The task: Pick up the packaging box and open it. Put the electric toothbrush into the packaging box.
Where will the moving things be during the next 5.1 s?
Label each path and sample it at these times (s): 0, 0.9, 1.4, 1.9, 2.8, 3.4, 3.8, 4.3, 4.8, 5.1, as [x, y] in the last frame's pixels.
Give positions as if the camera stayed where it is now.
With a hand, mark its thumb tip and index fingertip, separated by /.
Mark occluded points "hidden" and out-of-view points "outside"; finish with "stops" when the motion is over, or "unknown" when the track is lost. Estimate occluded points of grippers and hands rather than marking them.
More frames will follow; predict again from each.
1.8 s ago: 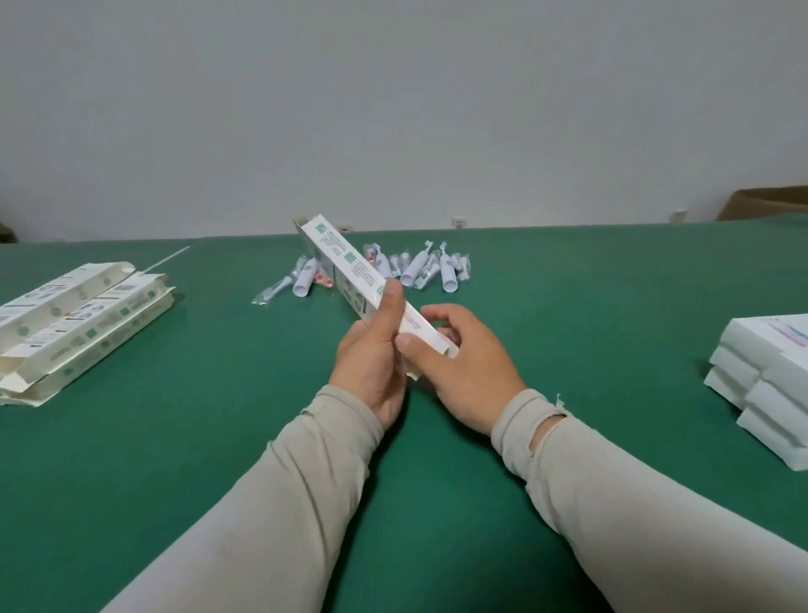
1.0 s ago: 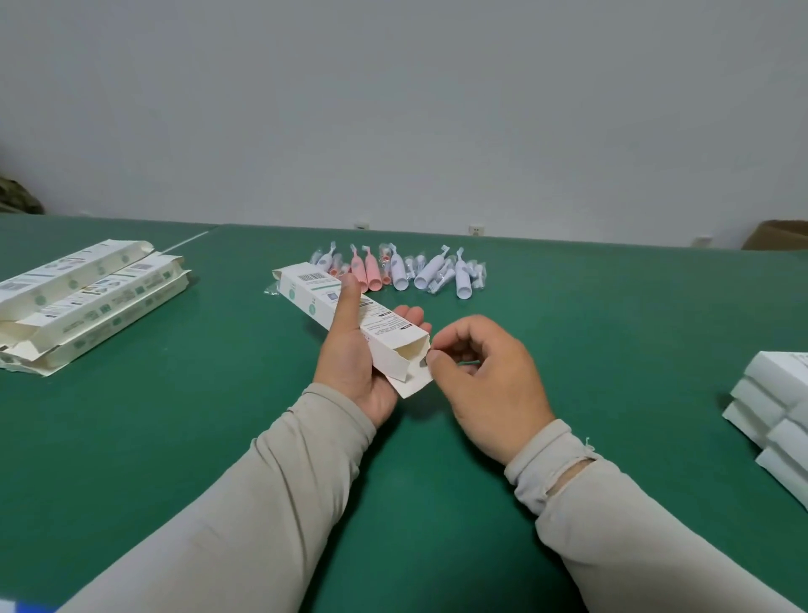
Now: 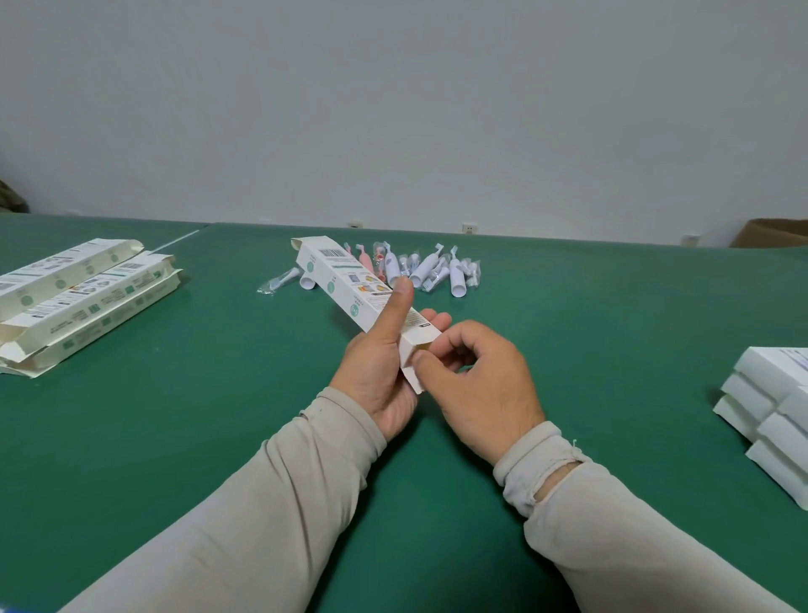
white Wisdent toothbrush box: [366, 303] [359, 310] [371, 316] [381, 316] [409, 277] [435, 318] [431, 324] [421, 322] [418, 320] [414, 324]
left hand: [410, 280]/[414, 283] [390, 269]/[397, 275] [397, 272]/[408, 285] [404, 273]/[435, 300] [446, 319]/[415, 303] [406, 354]/[394, 303] [421, 363]/[408, 317] [403, 349]/[383, 301] [401, 350]/[382, 302] [394, 348]/[381, 301]
right hand: [415, 358]/[428, 365] [420, 348]/[412, 343] [419, 354]/[410, 349] [420, 347]/[426, 342] [491, 305]/[493, 326] [525, 304]/[520, 298] [484, 340]/[481, 335] [495, 310]/[498, 317] [484, 334]/[485, 272] [484, 349]/[481, 289]

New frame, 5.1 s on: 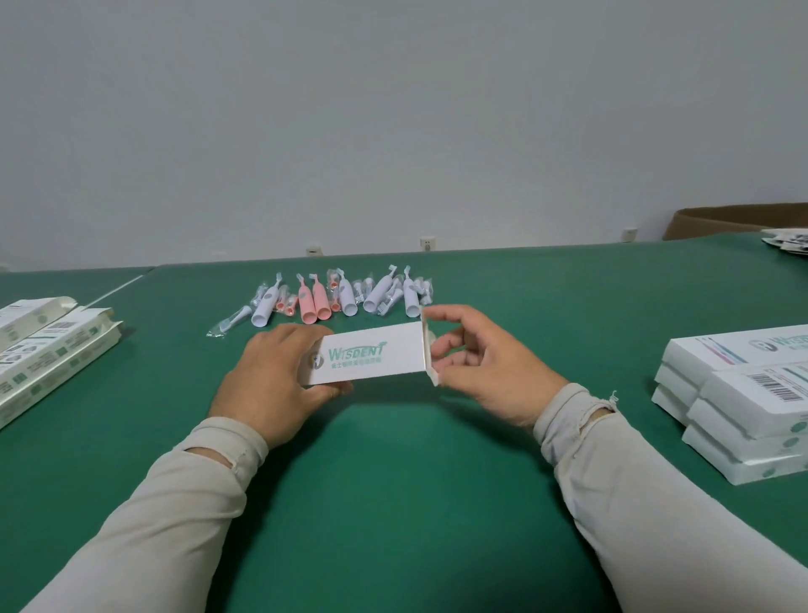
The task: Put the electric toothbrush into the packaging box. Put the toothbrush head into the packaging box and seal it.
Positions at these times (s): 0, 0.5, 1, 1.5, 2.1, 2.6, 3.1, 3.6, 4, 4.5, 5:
white Wisdent toothbrush box: [364, 354] [307, 315] [312, 316] [347, 335] [362, 355] [365, 356] [358, 356] [364, 359] [373, 359] [365, 353] [366, 354]
white electric toothbrush: [410, 296] [403, 280] [428, 289] [460, 381] [531, 321] [501, 324] [440, 346] [443, 354] hidden hidden hidden
wrapped toothbrush head: hidden hidden hidden [478, 362] [487, 384] [487, 384] [487, 384] [487, 384] [487, 384] [487, 384] [482, 363]
left hand: [347, 381]/[331, 334] [293, 345]/[261, 323] [300, 346]/[268, 326] [333, 372]/[304, 339] [345, 389]/[321, 346] [350, 392]/[326, 346] [344, 389]/[317, 346] [353, 393]/[330, 347] [359, 395]/[337, 347] [346, 386]/[323, 343] [349, 388]/[325, 347]
right hand: [434, 371]/[423, 314] [405, 289]/[398, 276] [432, 300]/[436, 291] [463, 385]/[477, 362] [534, 300]/[529, 327] [503, 324]/[507, 313] [493, 329]/[498, 314] [462, 353]/[459, 348] [454, 365]/[433, 360] [518, 332]/[507, 322] [472, 358]/[473, 357]

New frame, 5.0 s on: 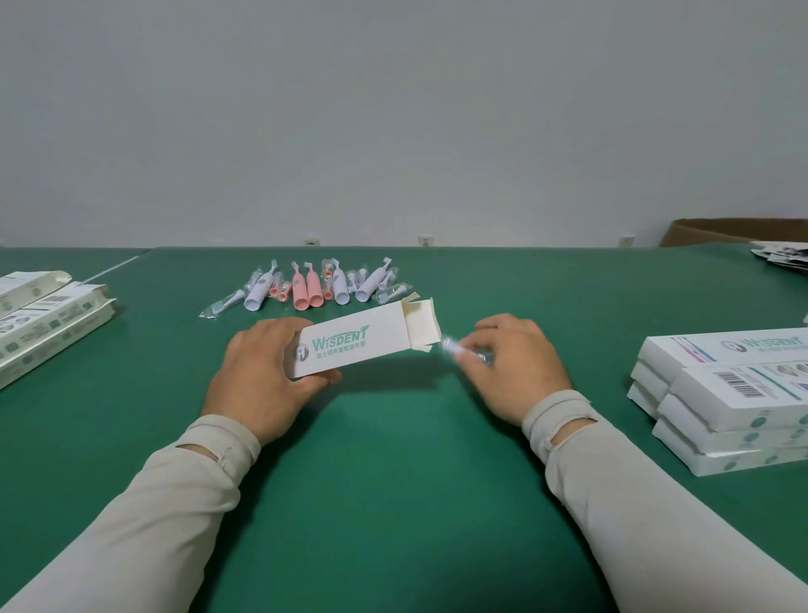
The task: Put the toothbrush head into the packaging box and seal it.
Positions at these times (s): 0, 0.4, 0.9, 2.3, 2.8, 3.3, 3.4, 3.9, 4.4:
white Wisdent toothbrush box: [353, 339] [358, 346] [366, 354] [371, 355] [363, 346] [360, 344] [360, 345] [381, 355] [376, 358]
wrapped toothbrush head: [465, 351] [443, 342] [455, 357] hidden hidden hidden hidden hidden hidden
wrapped toothbrush head: [499, 386] [499, 386] [499, 386] [499, 386] [499, 386] [489, 367] [478, 318] [456, 337] hidden
left hand: [335, 371]/[313, 330] [336, 374]/[317, 329] [337, 377]/[327, 330] [345, 381]/[334, 329] [341, 376]/[321, 329] [339, 374]/[316, 329] [338, 373]/[316, 329] [355, 380]/[345, 333] [353, 388]/[341, 336]
right hand: [457, 347]/[457, 347] [443, 340]/[439, 345] [441, 350]/[456, 353] [441, 345]/[449, 347] [504, 317]/[499, 318] [504, 364]/[508, 377] [497, 327]/[498, 338] [450, 338]/[451, 338] [443, 353]/[435, 356]

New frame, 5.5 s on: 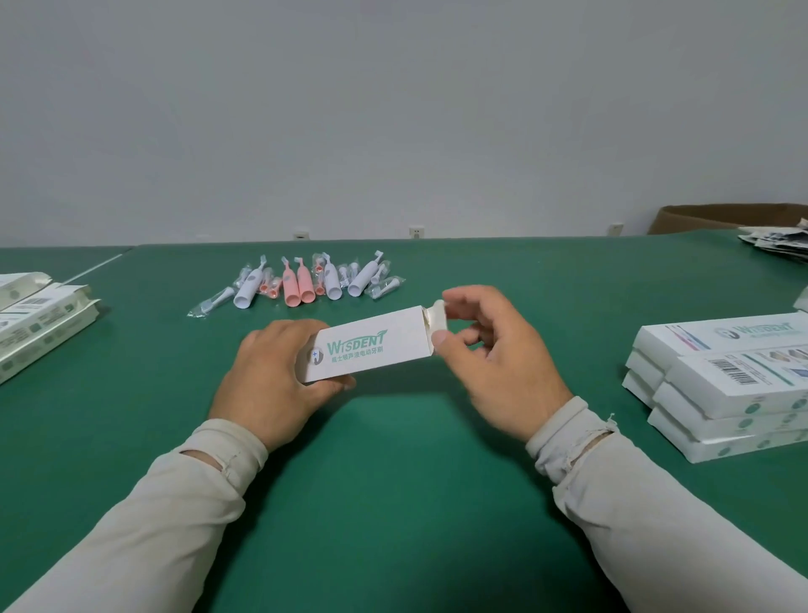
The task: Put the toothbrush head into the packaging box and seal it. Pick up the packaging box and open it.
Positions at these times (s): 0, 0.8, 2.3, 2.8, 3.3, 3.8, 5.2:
white Wisdent toothbrush box: [369, 344] [372, 350] [506, 276] [692, 318] [702, 320] stops
white Wisdent toothbrush box: [20, 286] [20, 286] [20, 286] [20, 286] [20, 286] [20, 286] [129, 248]
left hand: [350, 377]/[330, 330] [349, 380]/[331, 330] [524, 317]/[486, 277] [713, 339]/[686, 305] [634, 271]/[600, 240] [253, 408]/[239, 402] [125, 285]/[74, 259]
right hand: [435, 332]/[436, 303] [442, 341]/[443, 341] [484, 350]/[483, 360] unknown

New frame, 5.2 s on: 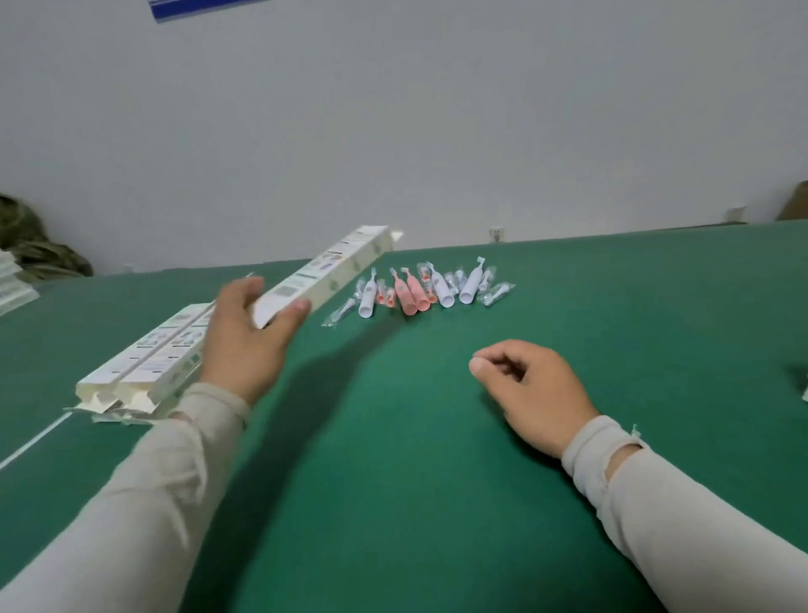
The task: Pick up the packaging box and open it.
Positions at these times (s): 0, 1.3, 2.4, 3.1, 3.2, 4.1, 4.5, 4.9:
white Wisdent toothbrush box: [322, 274] [474, 313] [471, 355] [490, 352] [491, 350] [473, 351] [489, 344] [486, 313]
left hand: [303, 303]/[263, 283] [468, 311]/[494, 307] [446, 304]/[487, 334] [465, 306]/[503, 335] [469, 307]/[500, 334] [459, 308]/[475, 320] [479, 305]/[499, 320] [483, 303]/[476, 321]
right hand: [471, 361]/[473, 370] [509, 357]/[498, 380] [515, 388]/[513, 386] [507, 382]/[522, 382] [509, 380]/[524, 384] [519, 378]/[510, 372] [519, 375]/[528, 372] [539, 339]/[549, 350]

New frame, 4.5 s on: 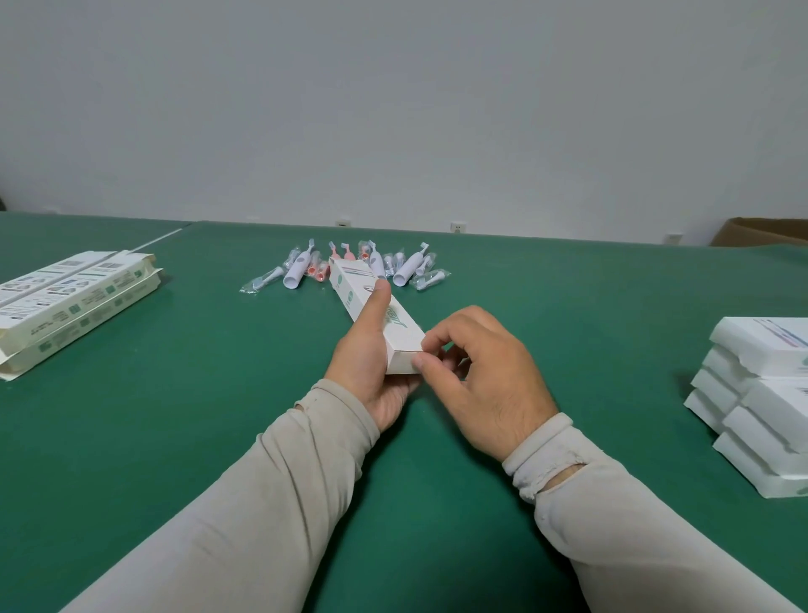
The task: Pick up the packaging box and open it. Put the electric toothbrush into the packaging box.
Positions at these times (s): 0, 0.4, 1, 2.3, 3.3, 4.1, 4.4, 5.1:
white Wisdent toothbrush box: [377, 316] [381, 285] [452, 316] [447, 315] [335, 274] [318, 272] [319, 272] [307, 271]
white electric toothbrush: [410, 265] [410, 265] [410, 265] [410, 265] [410, 265] [430, 264] [417, 259] [412, 271]
left hand: [391, 280]/[415, 301] [394, 278]/[390, 299] [418, 350]/[403, 302] [413, 345]/[404, 294] [309, 313]/[287, 278] [300, 309]/[266, 277] [302, 309]/[271, 276] [297, 306]/[263, 279]
right hand: [417, 355]/[426, 353] [442, 320]/[452, 332] [532, 303]/[538, 296] [512, 316]/[516, 305] [457, 281]/[451, 248] [416, 272]/[432, 255] [417, 267]/[416, 256] [421, 233]/[441, 242]

